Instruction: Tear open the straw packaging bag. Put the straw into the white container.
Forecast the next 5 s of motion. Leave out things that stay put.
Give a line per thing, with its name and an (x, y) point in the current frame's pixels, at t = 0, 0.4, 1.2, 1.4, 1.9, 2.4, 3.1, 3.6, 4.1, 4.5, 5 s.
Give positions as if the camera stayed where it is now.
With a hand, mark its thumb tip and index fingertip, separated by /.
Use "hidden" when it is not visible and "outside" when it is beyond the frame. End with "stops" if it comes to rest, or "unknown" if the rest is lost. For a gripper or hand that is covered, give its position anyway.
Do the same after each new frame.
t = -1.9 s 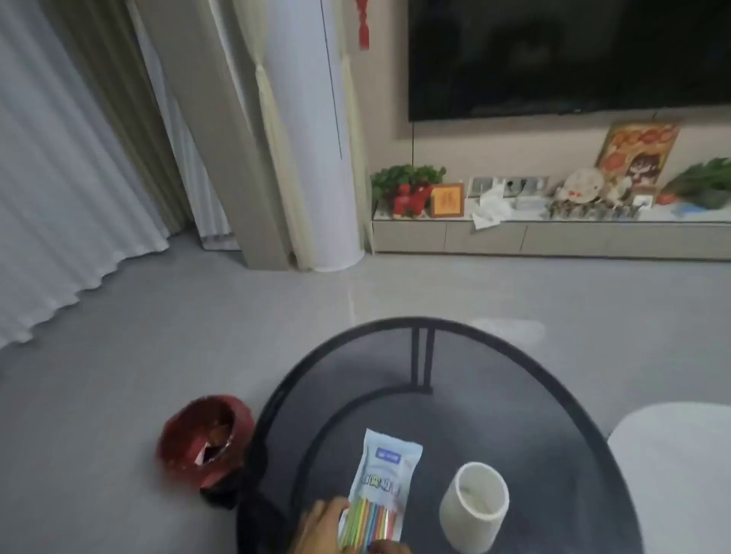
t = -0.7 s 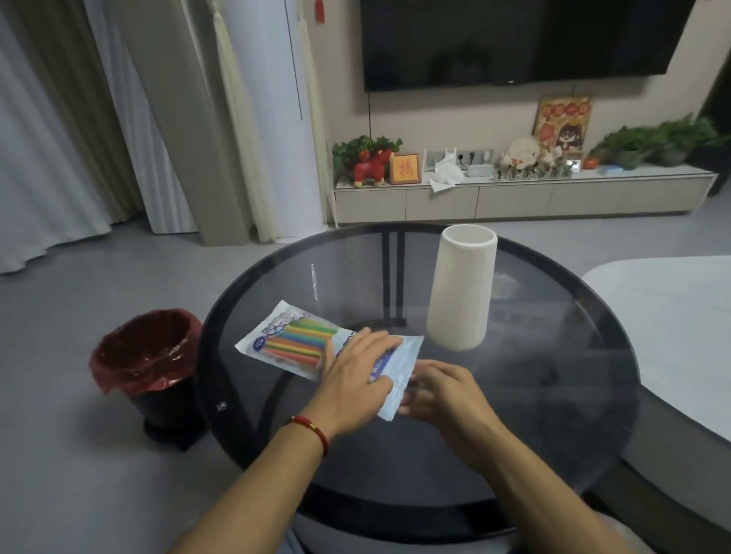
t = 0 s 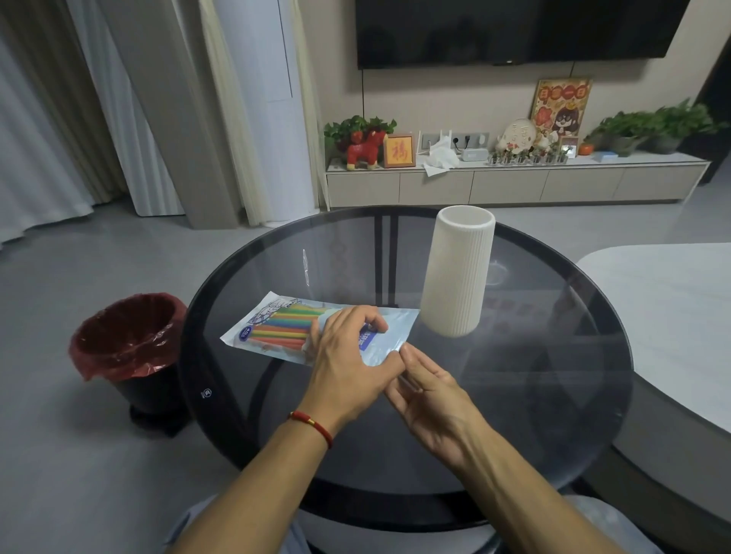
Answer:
light blue straw packaging bag: (318, 331) (316, 334) (317, 347) (315, 344) (318, 349) (305, 351) (294, 362) (281, 367) (282, 372) (271, 374) (271, 374)
bunch of yellow and green straws: hidden hidden hidden hidden hidden hidden (434, 354) (449, 346) (526, 356) (591, 289) (504, 309)
left hand: (402, 350)/(384, 328) (404, 351)/(382, 330) (395, 363)/(394, 353) (385, 354)/(386, 346) (407, 404)/(387, 350) (372, 384)/(375, 340) (366, 374)/(364, 340) (415, 389)/(371, 303) (442, 365)/(438, 365) (430, 372)/(426, 353) (448, 394)/(450, 354)
right hand: (397, 346)/(376, 341) (395, 349)/(378, 345) (401, 370)/(399, 381) (404, 371)/(410, 382) (407, 350)/(413, 348) (409, 356)/(402, 345) (421, 337)/(435, 334) (473, 332)/(483, 336) (518, 329)/(503, 326) (562, 270)/(553, 292) (485, 305)/(494, 325)

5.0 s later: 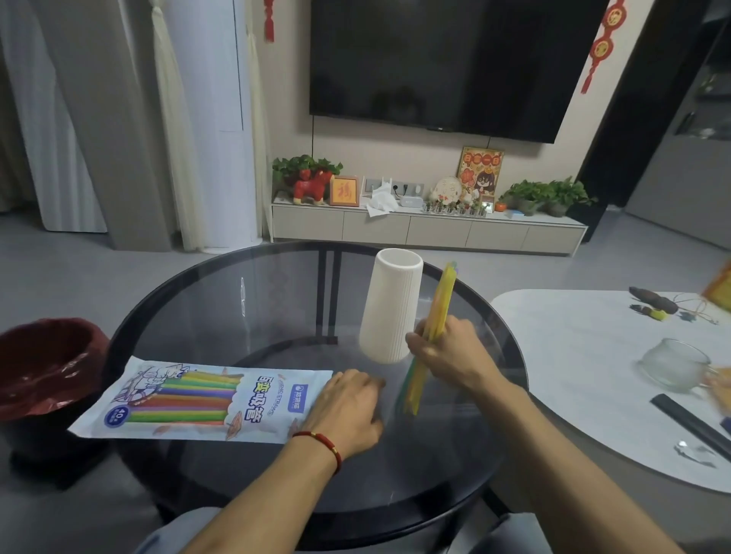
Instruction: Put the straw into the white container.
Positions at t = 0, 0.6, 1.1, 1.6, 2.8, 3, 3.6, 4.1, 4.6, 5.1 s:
light blue straw packaging bag: (211, 402) (211, 402) (207, 401) (220, 400) (241, 392) (235, 394) (213, 397) (216, 395) (211, 401) (211, 401)
bunch of yellow and green straws: (429, 338) (479, 223) (413, 247) stops
bunch of yellow, orange and pink straws: hidden hidden hidden hidden (361, 391) (365, 384) (378, 386) (423, 363) (454, 293) (469, 308)
left hand: (381, 415)/(384, 378) (346, 347)/(342, 344) (347, 404)/(343, 348) (300, 417)/(325, 356) (310, 416)/(361, 343) (302, 414)/(354, 347) (355, 394)/(345, 380) (351, 387)/(355, 390) (354, 395)/(362, 380) (361, 375)/(363, 335)
right hand: (414, 334)/(421, 351) (447, 224)/(436, 235) (423, 223)/(447, 220) (376, 374)/(365, 372) (364, 379)/(366, 376) (380, 378)/(380, 374) (414, 381)/(410, 370) (392, 365)/(385, 358) (427, 313)/(431, 329) (428, 329)/(428, 343)

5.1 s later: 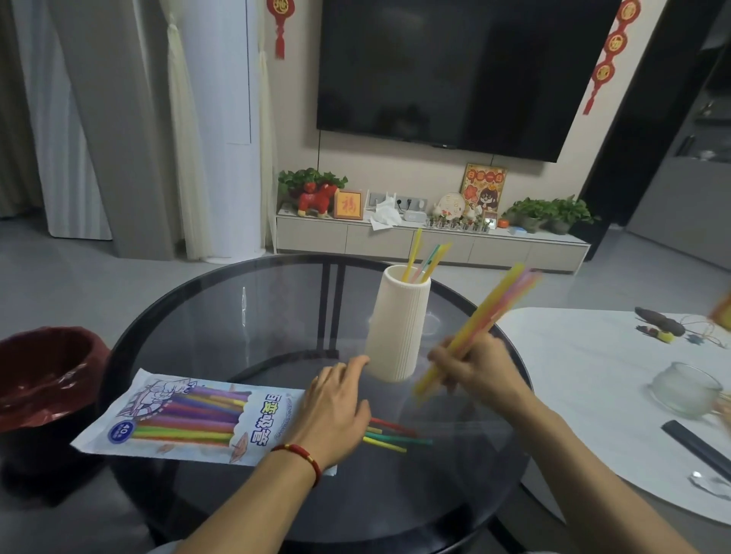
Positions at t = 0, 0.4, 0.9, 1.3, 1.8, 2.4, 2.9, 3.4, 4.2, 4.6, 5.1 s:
light blue straw packaging bag: (212, 419) (212, 419) (212, 419) (216, 419) (242, 427) (230, 423) (218, 407) (226, 414) stops
bunch of yellow, orange and pink straws: (476, 328) (479, 221) (414, 264) stops
bunch of red, teal and yellow straws: (393, 436) (393, 436) (393, 436) (393, 436) (376, 420) (377, 427) (382, 418) (441, 413) (473, 327) (452, 348) (431, 360)
left hand: (365, 395)/(368, 354) (352, 378)/(350, 336) (334, 380)/(333, 339) (327, 488)/(328, 377) (334, 465)/(353, 379) (316, 456)/(345, 377) (285, 433)/(328, 362) (399, 444)/(406, 349) (424, 417)/(426, 359) (390, 403)/(395, 360) (393, 405)/(400, 374)
right hand: (434, 349)/(435, 363) (434, 247)/(429, 251) (403, 238)/(423, 229) (435, 264)/(428, 277) (360, 424)/(374, 421) (364, 438)/(372, 414) (413, 425)/(433, 427) (476, 432)/(490, 453) (440, 335)/(420, 355) (419, 355)/(418, 379) (402, 377)/(411, 399)

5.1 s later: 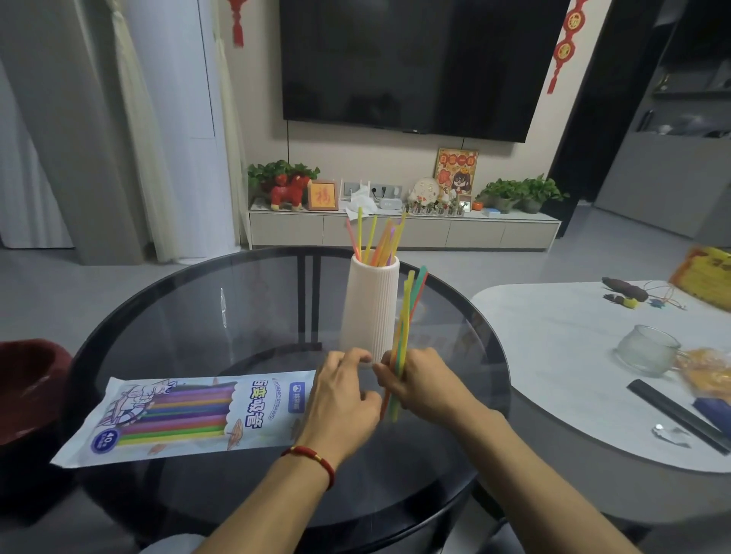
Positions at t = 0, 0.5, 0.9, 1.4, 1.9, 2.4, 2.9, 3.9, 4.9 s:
light blue straw packaging bag: (196, 415) (196, 415) (196, 415) (196, 415) (196, 415) (211, 402) (211, 371) (226, 399) (205, 407)
bunch of red, teal and yellow straws: (403, 340) (455, 314) (465, 195) (382, 249) stops
bunch of purple, yellow and green straws: hidden hidden hidden hidden hidden hidden (347, 400) (354, 385) (396, 372)
left hand: (368, 388)/(373, 357) (359, 371)/(364, 342) (401, 279)/(352, 235) (399, 282)/(351, 229) (355, 391)/(334, 298) (288, 409)/(327, 344) (293, 408)/(344, 339) (291, 439)/(343, 348) (295, 454)/(328, 357)
right hand: (376, 360)/(387, 381) (404, 331)/(402, 357) (407, 218)/(398, 238) (371, 229)/(386, 242) (383, 304)/(381, 320) (359, 372)/(351, 381) (350, 378)/(332, 395) (366, 374)/(362, 379) (461, 353)/(455, 344)

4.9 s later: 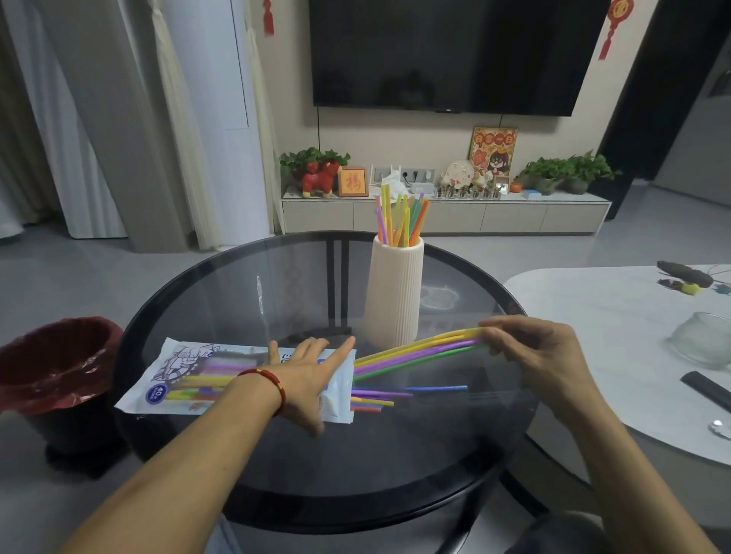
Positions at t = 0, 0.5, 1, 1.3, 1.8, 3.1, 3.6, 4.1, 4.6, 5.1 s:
light blue straw packaging bag: (234, 379) (233, 381) (233, 381) (233, 381) (233, 381) (240, 377) (245, 381) (236, 369) (240, 358) (229, 360)
bunch of purple, yellow and green straws: (417, 351) (462, 316) (448, 302) (506, 242) (439, 172) (405, 225) stops
bunch of purple, orange, green and blue straws: (377, 400) (377, 400) (377, 400) (377, 400) (377, 400) (377, 400) (369, 397) (368, 390) (419, 355) (471, 323)
left hand: (318, 428)/(351, 336) (383, 347)/(378, 355) (374, 369)/(383, 340) (389, 337)/(381, 297) (430, 247)/(388, 234) (340, 421)/(338, 329) (343, 421)/(347, 341) (319, 411)/(330, 327) (388, 371)/(384, 354) (419, 352)/(413, 351)
right hand: (485, 334)/(480, 325) (520, 281)/(504, 281) (418, 319)/(418, 343) (444, 247)/(434, 277) (414, 202)/(416, 227) (441, 290)/(453, 306) (363, 412)/(378, 395) (402, 396)/(414, 399) (451, 356)/(468, 355) (397, 371)/(418, 352)

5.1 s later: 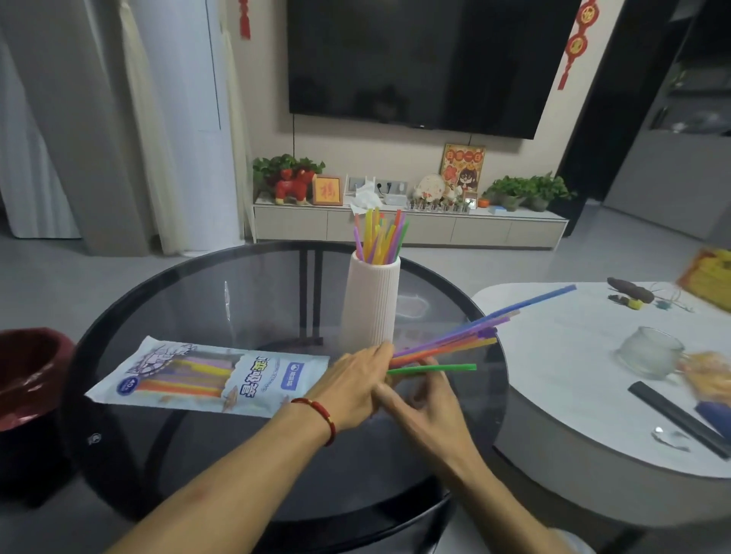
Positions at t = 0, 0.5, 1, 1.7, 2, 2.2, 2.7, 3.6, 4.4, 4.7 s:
bunch of purple, orange, green and blue straws: (445, 344) (417, 283) (411, 321) (421, 321) (426, 330) (439, 335) (513, 261) (423, 175) (392, 232) (377, 245)
left hand: (394, 369)/(389, 368) (406, 375)/(398, 329) (375, 399)/(375, 342) (394, 382)/(397, 384) (396, 401)/(392, 394) (393, 399)/(397, 387) (378, 325)/(346, 288) (404, 283)/(367, 264) (400, 290)/(368, 267) (398, 289)/(368, 266)
right hand: (373, 389)/(393, 369) (394, 294)/(397, 311) (394, 308)/(397, 314) (394, 334)/(404, 345) (390, 358)/(399, 369) (395, 362)/(401, 377) (436, 267)/(431, 277) (382, 219)/(392, 235) (375, 192)/(407, 164) (383, 186)/(375, 190)

